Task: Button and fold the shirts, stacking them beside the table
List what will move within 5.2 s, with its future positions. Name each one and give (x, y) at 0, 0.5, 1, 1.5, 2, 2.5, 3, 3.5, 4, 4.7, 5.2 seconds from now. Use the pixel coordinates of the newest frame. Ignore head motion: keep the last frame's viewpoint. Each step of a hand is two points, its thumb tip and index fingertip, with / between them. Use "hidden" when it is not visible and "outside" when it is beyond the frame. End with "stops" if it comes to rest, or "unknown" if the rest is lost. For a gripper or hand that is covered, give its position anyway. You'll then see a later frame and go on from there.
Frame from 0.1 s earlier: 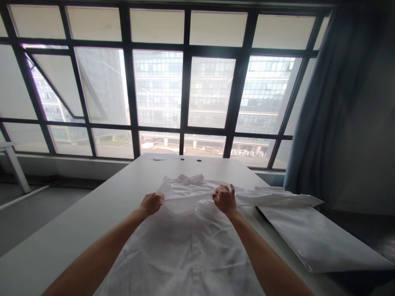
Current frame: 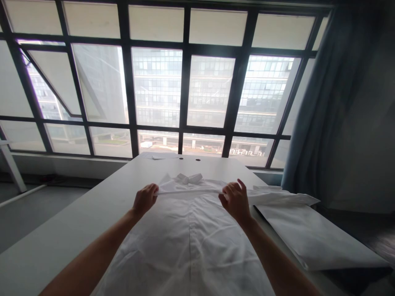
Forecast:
white button-up shirt: (187, 233) (191, 232) (191, 230) (191, 225) (194, 220) (194, 220) (194, 220) (194, 220) (194, 220) (192, 236) (190, 236)
left hand: (155, 195)/(159, 194) (166, 204)/(165, 202) (161, 196)/(161, 191) (167, 188)/(167, 183) (168, 186)/(167, 182) (191, 218)/(193, 206) (172, 198)/(171, 189) (168, 187)/(165, 181) (165, 190)/(162, 183) (164, 209)/(159, 200) (163, 199)/(163, 197)
right hand: (219, 196)/(218, 197) (222, 230)/(223, 222) (235, 255)/(233, 247) (223, 244)/(223, 232) (208, 262)/(201, 235) (207, 250)/(199, 229) (203, 266)/(195, 238) (204, 268)/(195, 240) (213, 241)/(209, 217) (254, 186)/(256, 187) (221, 228)/(212, 219)

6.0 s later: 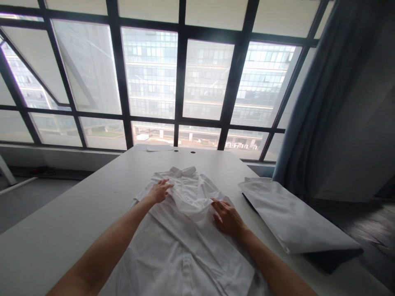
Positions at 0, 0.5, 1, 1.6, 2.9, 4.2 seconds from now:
white button-up shirt: (185, 226) (183, 227) (182, 229) (182, 228) (180, 209) (180, 209)
right hand: (215, 214)/(209, 205) (218, 212)/(211, 197) (216, 216)/(214, 218) (216, 215)/(211, 216) (197, 186)/(199, 180) (208, 192)/(211, 186)

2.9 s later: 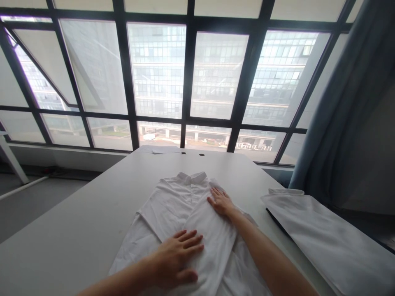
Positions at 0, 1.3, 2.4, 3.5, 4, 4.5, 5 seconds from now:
white button-up shirt: (191, 230) (191, 230) (196, 234) (195, 240) (208, 242) (202, 242) (194, 237)
left hand: (201, 288)/(209, 249) (184, 239)/(185, 219) (195, 236)/(197, 218) (138, 249)/(133, 245) (181, 254)/(174, 259) (188, 254)/(184, 255) (181, 283)/(188, 253)
right hand: (209, 197)/(211, 188) (223, 206)/(226, 197) (202, 213)/(205, 201) (257, 241)/(265, 235) (257, 246)/(249, 231) (242, 245)/(233, 228) (197, 263)/(191, 248)

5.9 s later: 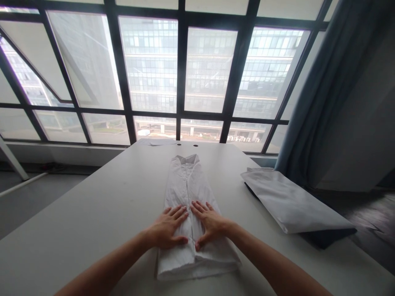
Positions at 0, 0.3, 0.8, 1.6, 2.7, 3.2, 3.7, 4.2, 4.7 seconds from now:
white button-up shirt: (191, 210) (189, 221) (192, 198) stops
left hand: (189, 243)/(191, 214) (186, 216)/(187, 199) (190, 191)/(193, 183) (202, 171)/(202, 167) (182, 171)/(180, 166) (190, 187)/(188, 178) (189, 174)/(185, 167) (193, 202)/(192, 192) (193, 239)/(199, 218)
right hand: (196, 252)/(189, 205) (189, 244)/(188, 228) (188, 237)/(184, 209) (187, 233)/(182, 214) (187, 229)/(185, 204) (188, 231)/(183, 207) unknown

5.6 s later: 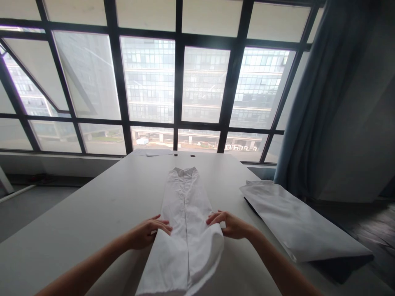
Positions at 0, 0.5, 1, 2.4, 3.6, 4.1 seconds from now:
white button-up shirt: (185, 226) (182, 218) (183, 219) (185, 229) (184, 229) (183, 236)
left hand: (165, 237)/(170, 238) (162, 204)/(158, 217) (166, 197)/(162, 202) (155, 258)/(154, 252) (161, 234)/(165, 220) (186, 245)/(184, 224)
right hand: (212, 235)/(210, 234) (199, 203)/(204, 211) (201, 205)/(204, 208) (220, 255)/(219, 229) (185, 267)/(192, 236) (195, 224)/(192, 208)

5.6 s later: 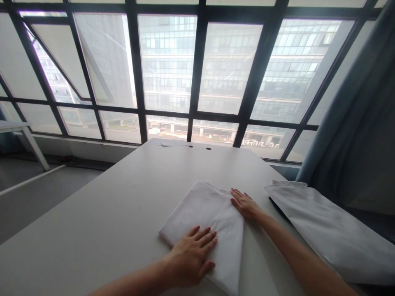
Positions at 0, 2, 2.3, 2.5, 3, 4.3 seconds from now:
white button-up shirt: (207, 229) (315, 200) (340, 230) stops
right hand: (229, 200)/(226, 191) (298, 160)/(293, 161) (257, 187)/(257, 179) (235, 200)/(236, 191) (206, 206)/(209, 196) (217, 217)/(216, 217)

